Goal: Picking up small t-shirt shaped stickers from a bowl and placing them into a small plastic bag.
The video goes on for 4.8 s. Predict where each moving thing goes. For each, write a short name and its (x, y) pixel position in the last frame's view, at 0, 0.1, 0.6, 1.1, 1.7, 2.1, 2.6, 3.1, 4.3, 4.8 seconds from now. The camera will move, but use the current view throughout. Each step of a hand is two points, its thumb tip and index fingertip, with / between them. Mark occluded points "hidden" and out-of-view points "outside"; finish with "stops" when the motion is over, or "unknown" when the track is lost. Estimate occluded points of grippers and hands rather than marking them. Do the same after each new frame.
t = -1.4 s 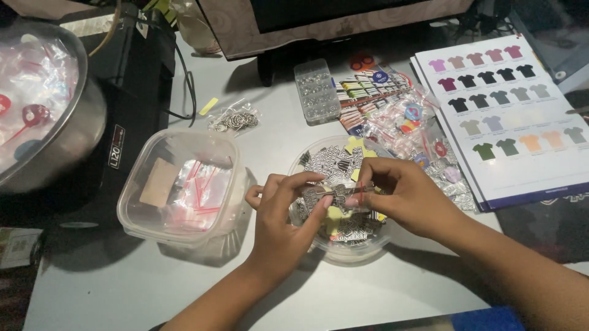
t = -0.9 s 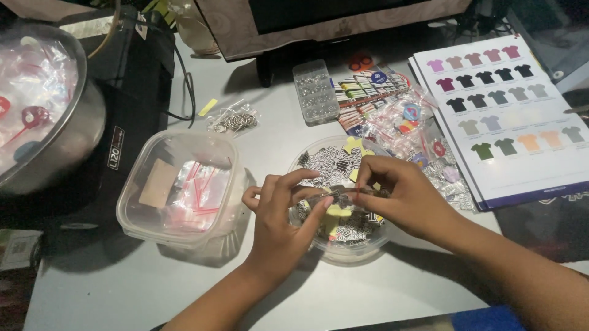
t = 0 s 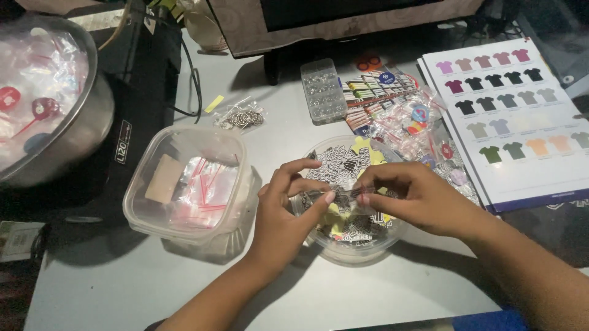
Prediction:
small clear zip bag with patterned stickers: (337, 197) (337, 197) (343, 187) (344, 183) (346, 188) (344, 191) (340, 191) (338, 192) hidden hidden
left hand: (331, 194)/(317, 167) (333, 197)/(321, 166) (328, 194)/(325, 164) (338, 201)/(329, 167) (336, 204)/(324, 178) (336, 202)/(331, 183) (333, 197)/(325, 182) (337, 199)/(334, 203) (326, 209)/(332, 199) (183, 161)/(184, 151)
right hand: (359, 199)/(359, 203) (358, 201)/(363, 200) (362, 187)/(366, 184) (364, 185)/(359, 183) (356, 198)/(352, 192) (355, 203)/(351, 202) (362, 194)/(345, 188) (355, 196)/(356, 200) (440, 96)/(450, 70) (390, 205)/(397, 212)

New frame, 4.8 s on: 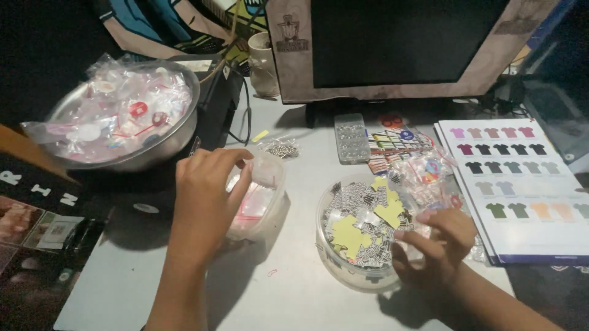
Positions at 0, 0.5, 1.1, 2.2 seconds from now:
empty clear zip bag with red seal: hidden hidden (354, 213) (354, 230)
left hand: (248, 169)/(250, 162) (217, 195)/(230, 189) (333, 208)/(328, 200) (362, 232)/(354, 210)
right hand: (399, 232)/(405, 235) (393, 241)/(396, 252) (363, 247)/(390, 209) (366, 231)/(371, 227)

